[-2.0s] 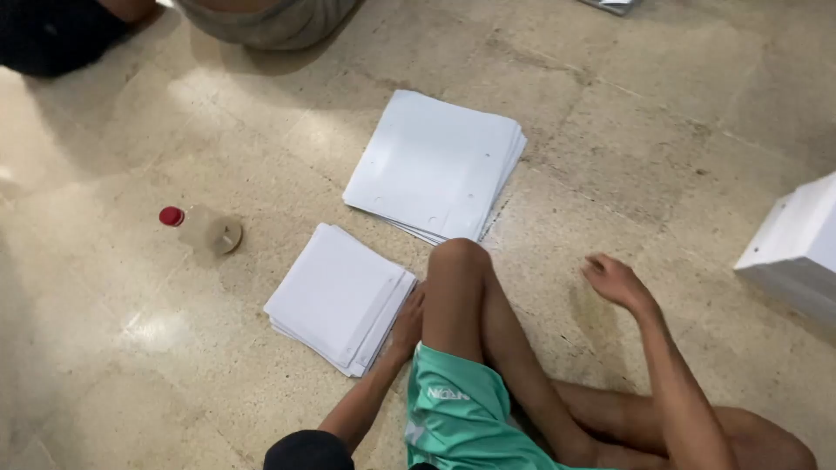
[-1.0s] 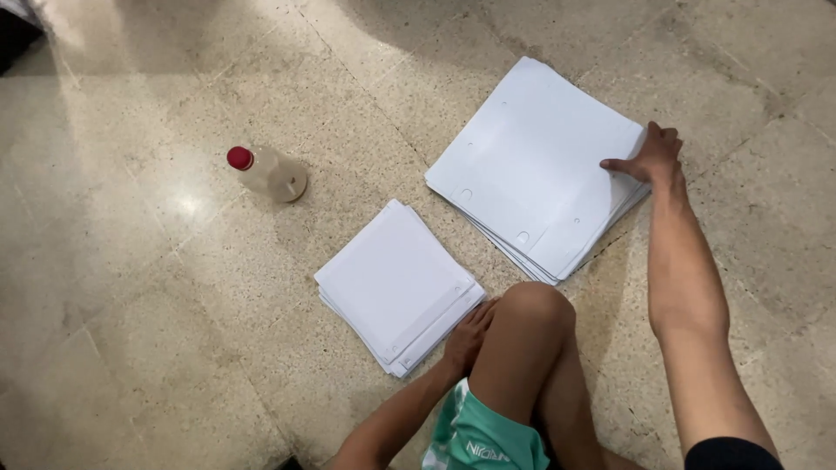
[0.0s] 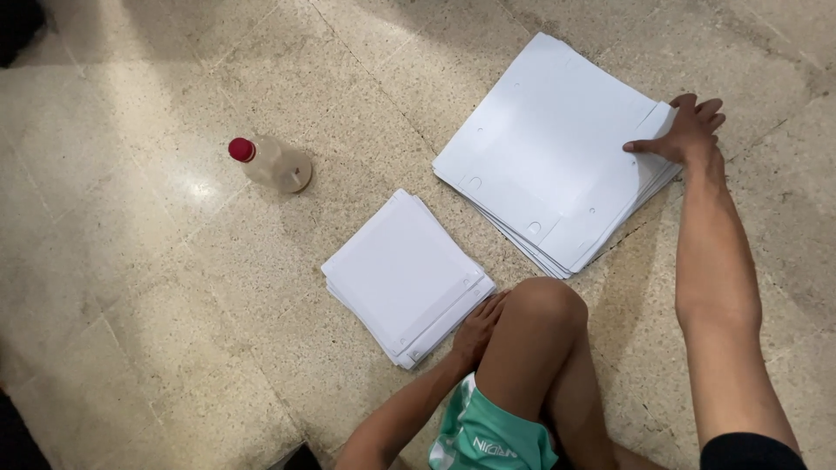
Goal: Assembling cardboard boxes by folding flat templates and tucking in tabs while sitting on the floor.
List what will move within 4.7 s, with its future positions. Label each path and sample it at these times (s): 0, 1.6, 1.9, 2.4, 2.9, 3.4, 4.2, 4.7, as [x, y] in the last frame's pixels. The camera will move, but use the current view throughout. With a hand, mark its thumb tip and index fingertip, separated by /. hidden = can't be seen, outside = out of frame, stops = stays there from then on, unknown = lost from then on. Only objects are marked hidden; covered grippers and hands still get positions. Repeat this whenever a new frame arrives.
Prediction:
white and grey cardboard box template: [554, 150] outside outside [732, 386] [817, 392] [810, 385] [729, 350] [732, 389]
left hand: [510, 328]/[517, 300] [481, 312]/[486, 297] [484, 300]/[493, 291] [685, 368]/[682, 314] [665, 356]/[640, 314] [696, 374]/[688, 341] [766, 280]/[796, 255] outside
right hand: [626, 151]/[679, 105] outside outside [776, 290]/[758, 278] [794, 419]/outside [765, 415]/[804, 416] [794, 449]/[815, 445] outside

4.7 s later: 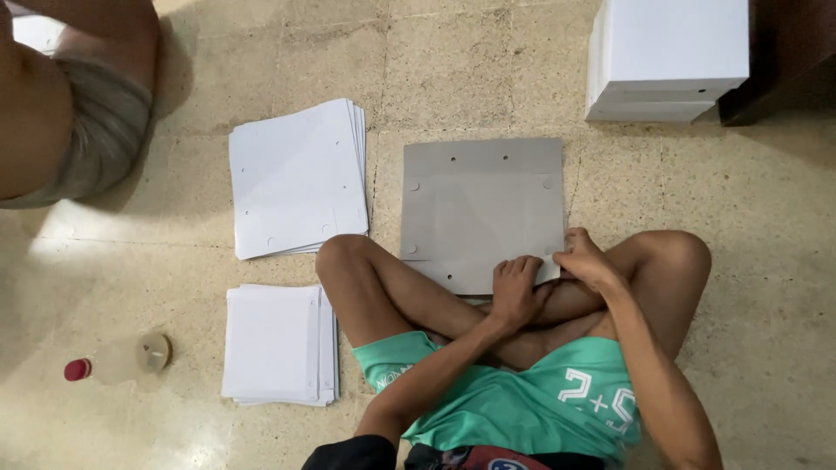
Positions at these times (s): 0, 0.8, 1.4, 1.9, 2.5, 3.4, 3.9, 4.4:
white and grey cardboard box template: [482, 213] [476, 206] [476, 205] [474, 204] [479, 182] stops
left hand: [550, 289]/[540, 263] [515, 245]/[511, 249] [525, 256]/[521, 240] [525, 286]/[523, 256] [501, 245]/[499, 244] [510, 255]/[516, 236] [510, 253]/[521, 239] [510, 257]/[521, 240]
right hand: [544, 255]/[567, 237] [544, 243]/[555, 244] [538, 237]/[541, 252] [540, 236]/[540, 251] [535, 230]/[539, 243] [526, 236]/[531, 247] stops

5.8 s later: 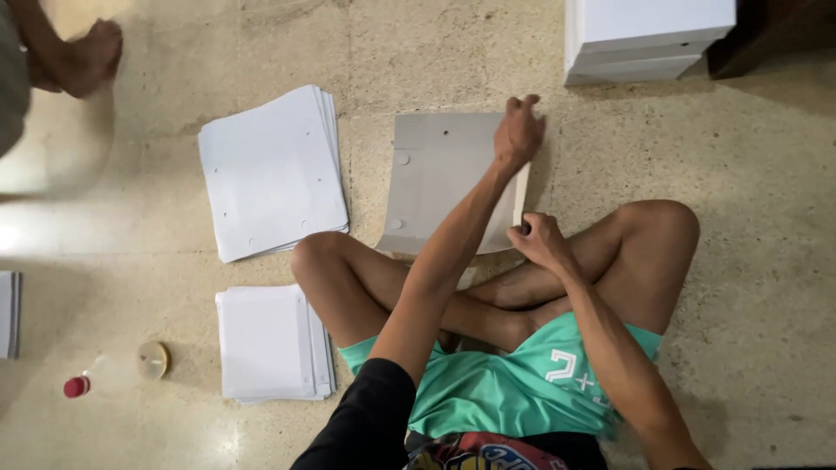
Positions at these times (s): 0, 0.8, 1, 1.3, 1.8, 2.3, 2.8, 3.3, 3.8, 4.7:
white and grey cardboard box template: [453, 183] [449, 192] [448, 192] [451, 192] [449, 195] [449, 197] [452, 195] [451, 184] [457, 184] [474, 206]
left hand: [541, 117]/[536, 99] [496, 167]/[500, 153] [498, 167]/[502, 155] [502, 167]/[507, 153] [505, 167]/[508, 153] [506, 172]/[509, 158] [514, 174]/[514, 159] [523, 181]/[521, 157] [522, 199]/[528, 180] [407, 189]/[392, 170]
right hand: [514, 230]/[531, 239] [515, 194]/[524, 189] [517, 161]/[525, 160] [524, 153]/[522, 165] [518, 154]/[519, 165] [522, 158]/[523, 169] [522, 160]/[524, 171] [528, 160]/[529, 181] [549, 151]/[543, 163] [527, 161]/[529, 138]

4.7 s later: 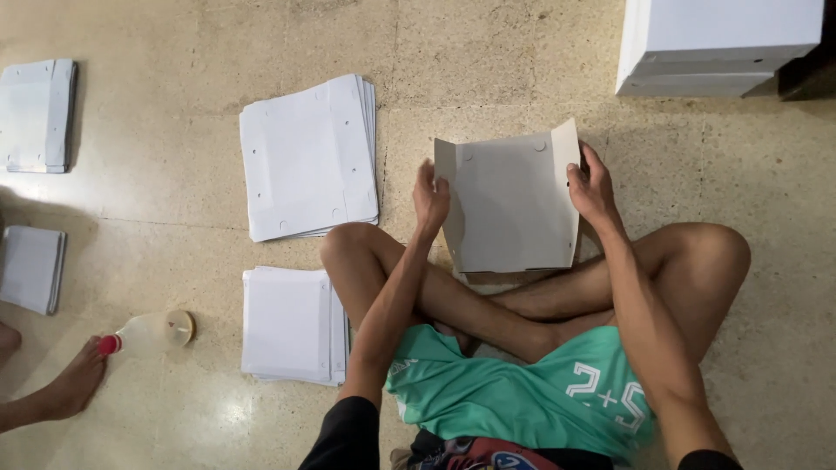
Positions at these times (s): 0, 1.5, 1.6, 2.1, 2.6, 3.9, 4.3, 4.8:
white and grey cardboard box template: [509, 205] [510, 214] [510, 215] [510, 223] [495, 199] [478, 184] stops
left hand: [443, 181]/[429, 161] [465, 169]/[460, 164] [466, 169]/[450, 159] [466, 171]/[463, 176] [489, 128]/[481, 126] [514, 245]/[523, 231] [513, 241]/[522, 227] [503, 235]/[509, 227]
right hand: [572, 163]/[575, 140] [549, 162]/[551, 166] [548, 163]/[551, 166] [546, 163]/[543, 162] [557, 168]/[557, 177] [524, 230]/[526, 244] stops

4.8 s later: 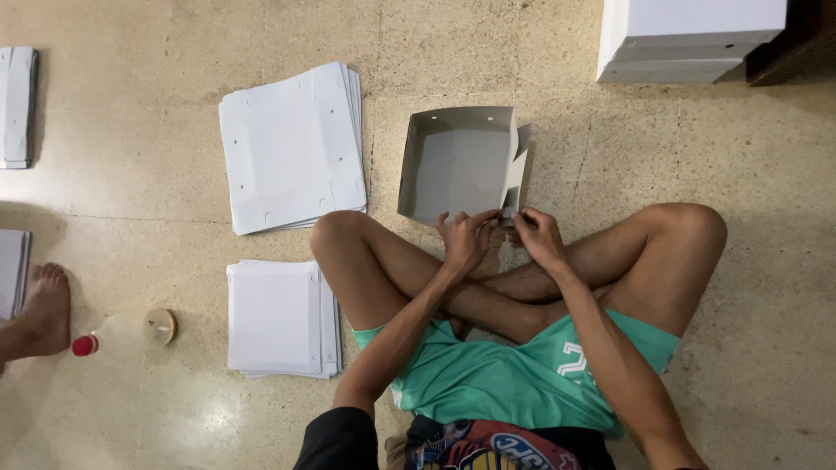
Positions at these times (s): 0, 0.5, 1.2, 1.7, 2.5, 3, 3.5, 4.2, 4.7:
white and grey cardboard box template: [462, 167] [462, 165] [463, 165] [466, 166] [474, 189] [498, 177] [499, 180] [501, 173] [503, 169]
left hand: [490, 220]/[496, 212] [495, 220]/[500, 215] [499, 224]/[510, 210] [500, 232]/[509, 216] [429, 213]/[412, 196] [449, 194]/[444, 193] [445, 194]/[442, 188] [443, 181]/[445, 175] [468, 188]/[448, 177]
right hand: [514, 215]/[511, 225] [516, 213]/[513, 227] [513, 215]/[514, 217] [512, 216]/[512, 220] [524, 231]/[531, 250] [547, 218]/[554, 221] [547, 221]/[556, 218] [554, 208]/[553, 217] [557, 204]/[564, 205]

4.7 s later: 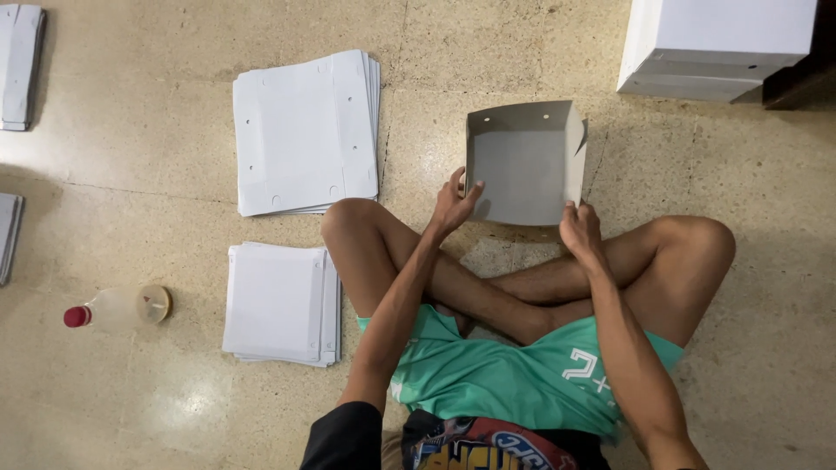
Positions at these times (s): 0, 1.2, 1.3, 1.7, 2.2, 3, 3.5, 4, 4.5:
white and grey cardboard box template: [522, 166] [524, 155] [523, 156] [527, 156] [525, 163] [510, 180] [513, 188] stops
left hand: [486, 183]/[465, 170] [481, 185]/[468, 158] [483, 183]/[470, 157] [483, 181]/[471, 166] [470, 192]/[460, 163] [560, 142]/[554, 147] [562, 162]/[560, 165] [561, 173]/[562, 167] [563, 175]/[567, 159]
right hand: [574, 205]/[579, 207] [572, 186]/[561, 210] [567, 177]/[557, 193] [579, 175]/[580, 163] [575, 192]/[576, 182] [566, 197]/[573, 188] [584, 167]/[575, 171] [581, 166]/[574, 174] [576, 167]/[573, 171]

